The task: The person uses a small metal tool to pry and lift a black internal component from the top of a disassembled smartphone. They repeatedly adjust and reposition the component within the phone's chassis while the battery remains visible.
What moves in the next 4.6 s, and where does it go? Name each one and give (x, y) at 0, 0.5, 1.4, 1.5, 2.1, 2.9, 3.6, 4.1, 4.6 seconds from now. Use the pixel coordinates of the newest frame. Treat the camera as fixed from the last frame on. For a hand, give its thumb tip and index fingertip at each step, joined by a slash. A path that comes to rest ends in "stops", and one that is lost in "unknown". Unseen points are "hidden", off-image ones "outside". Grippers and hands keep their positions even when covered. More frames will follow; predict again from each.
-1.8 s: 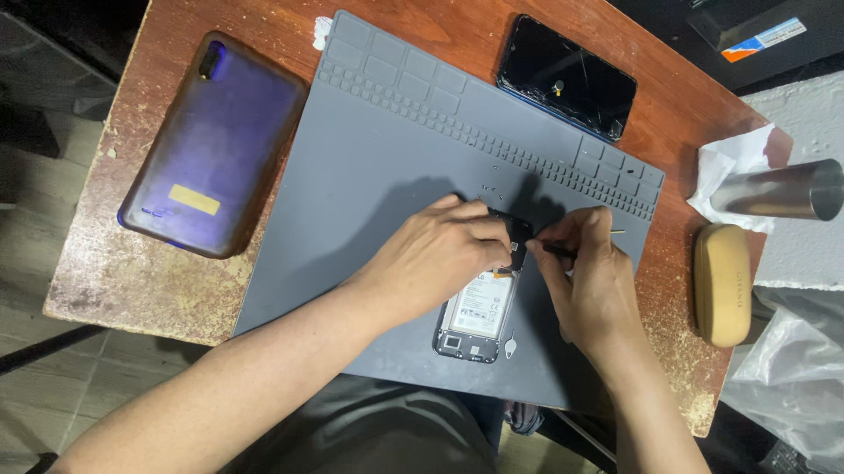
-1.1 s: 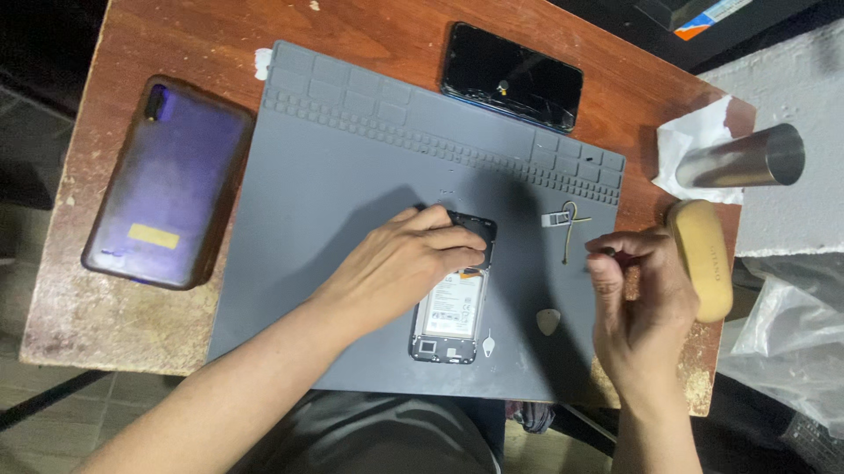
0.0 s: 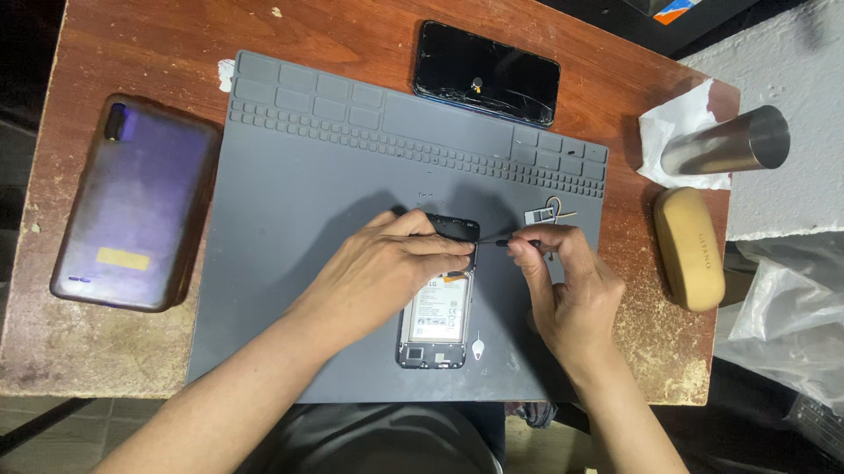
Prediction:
small black precision screwdriver: (520, 242) (518, 242) (505, 234) (502, 236) (500, 239) (496, 241) (490, 242) (513, 240) (524, 253)
left hand: (435, 278)/(465, 266) (438, 279)/(465, 265) (441, 280)/(466, 267) (442, 281)/(465, 267) (442, 283)/(465, 268) (440, 283)/(463, 270) (441, 280)/(461, 269) (447, 272)/(458, 271) (428, 183)/(428, 179)
right hand: (518, 244)/(524, 238) (517, 245)/(524, 237) (513, 249)/(505, 232) (551, 268)/(509, 244) (491, 248)/(504, 236) (505, 249)/(510, 247) (484, 249)/(511, 248) (512, 242)/(528, 251) (519, 256)/(530, 262)

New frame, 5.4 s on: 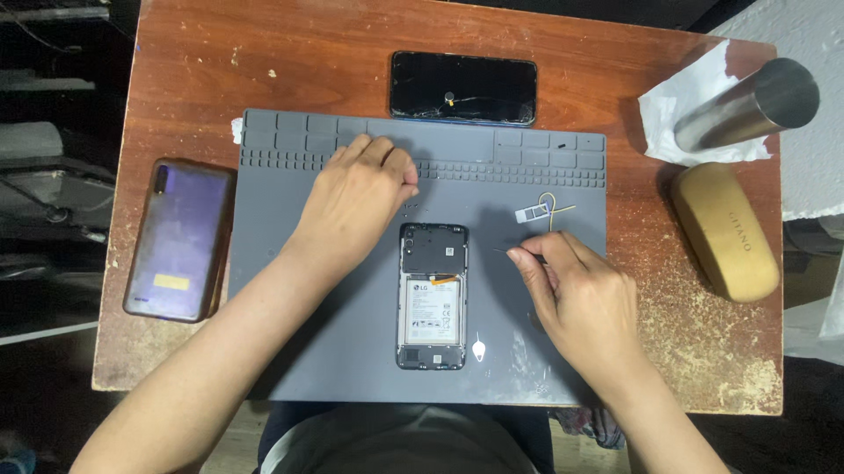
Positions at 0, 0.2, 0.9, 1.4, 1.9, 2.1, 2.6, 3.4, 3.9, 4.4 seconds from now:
small black precision screwdriver: (525, 253) (523, 247) (511, 233) (509, 231) (504, 235) (504, 234) (497, 233) stops
left hand: (408, 187)/(397, 189) (406, 186)/(395, 189) (400, 185)/(391, 190) (405, 187)/(393, 192) (456, 229)/(448, 228) stops
right hand: (515, 256)/(527, 259) (511, 249)/(524, 255) (498, 238)/(512, 240) (499, 238)/(511, 243) (501, 236)/(510, 243) (500, 237)/(507, 241) (493, 235)/(497, 240) stops

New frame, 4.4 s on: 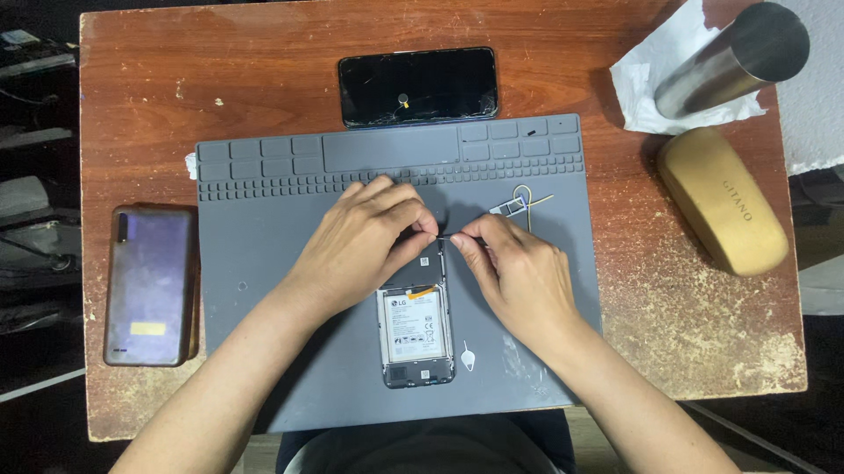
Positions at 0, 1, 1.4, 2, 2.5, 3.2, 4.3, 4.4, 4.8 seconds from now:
small black precision screwdriver: (463, 237) (463, 237) (462, 237) (463, 237) (466, 237) (503, 216) (460, 227) stops
left hand: (429, 236)/(421, 239) (428, 236)/(422, 237) (428, 237)/(422, 238) (428, 237)/(423, 240) (425, 240)/(419, 243) (422, 241)/(419, 239) (419, 249)/(412, 243) stops
right hand: (460, 239)/(467, 242) (460, 239)/(467, 242) (461, 240)/(466, 243) (462, 239)/(469, 243) (464, 240)/(471, 243) (472, 225)/(474, 218) (448, 222)/(446, 231) (448, 223)/(444, 231) (448, 218)/(444, 224)

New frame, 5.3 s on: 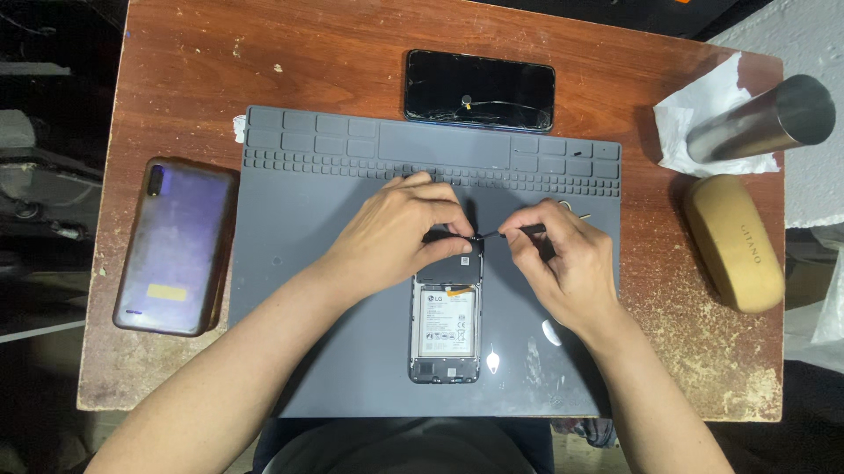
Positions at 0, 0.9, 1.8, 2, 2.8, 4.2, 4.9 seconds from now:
small black precision screwdriver: (521, 230) (492, 238) (487, 235) (498, 236) (492, 241) (491, 242) (498, 237)
left hand: (467, 249)/(460, 241) (461, 249)/(457, 241) (462, 232)/(455, 231) (443, 213)/(438, 207) (429, 208)/(425, 203) (450, 228)/(444, 226) (442, 245)/(443, 233)
right hand: (512, 221)/(503, 227) (502, 245)/(510, 247) (494, 229)/(519, 237) (499, 232)/(519, 241) (494, 238)/(518, 242) (494, 236)/(523, 249) (499, 238)/(524, 248)

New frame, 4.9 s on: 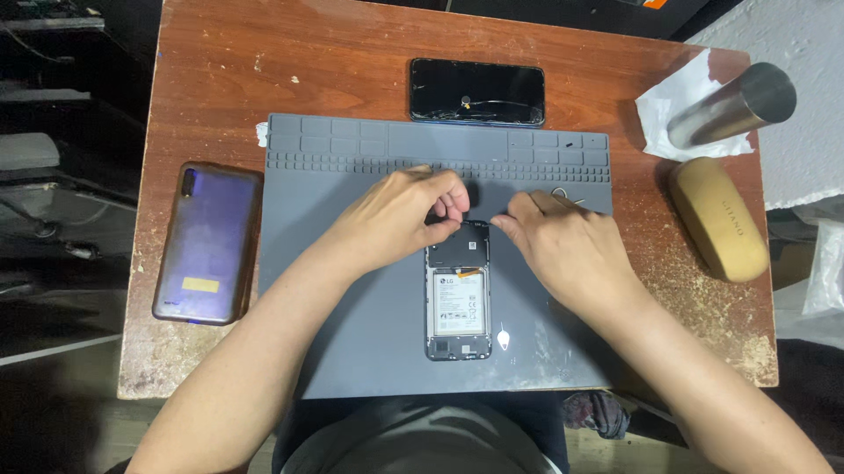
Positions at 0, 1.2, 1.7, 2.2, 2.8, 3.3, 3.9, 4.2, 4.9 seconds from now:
small black precision screwdriver: (501, 220) (481, 223) (479, 223) (482, 222) (476, 222) (494, 220) (477, 221) (457, 215) (452, 219)
left hand: (451, 228)/(452, 217) (455, 228)/(454, 217) (454, 228)/(453, 219) (453, 228)/(454, 220) (450, 227)/(452, 219) (440, 227)/(439, 211) (440, 234)/(437, 218) stops
right hand: (502, 219)/(526, 229) (482, 225)/(497, 232) (480, 223)/(493, 232) (482, 223)/(497, 234) (481, 225)/(493, 232) (491, 226)/(488, 223) (478, 222)/(482, 227) (462, 217)/(479, 226) (460, 213)/(484, 223)

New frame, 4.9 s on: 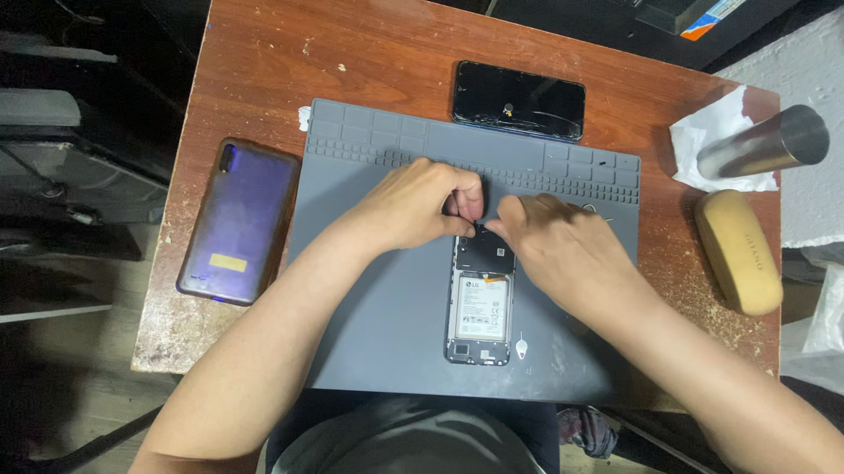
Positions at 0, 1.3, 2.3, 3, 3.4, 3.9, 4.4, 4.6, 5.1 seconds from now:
small black precision screwdriver: (491, 222) (496, 232) (517, 245) (513, 244) (510, 243) (512, 242) (524, 238) (528, 238) (518, 238)
left hand: (468, 233)/(472, 220) (454, 205)/(454, 202) (480, 240)/(475, 238) (484, 236)/(473, 236) (484, 239)/(472, 236) (485, 240)/(475, 237) (484, 224)/(475, 224) (477, 225)/(469, 218) (471, 229)/(465, 223)
right hand: (501, 217)/(522, 230) (496, 227)/(516, 234) (516, 247)/(530, 252) (517, 241)/(523, 249) (513, 243)/(519, 249) (515, 241)/(521, 250) (522, 237)/(524, 240) (520, 243)/(519, 235) (511, 240)/(508, 238)

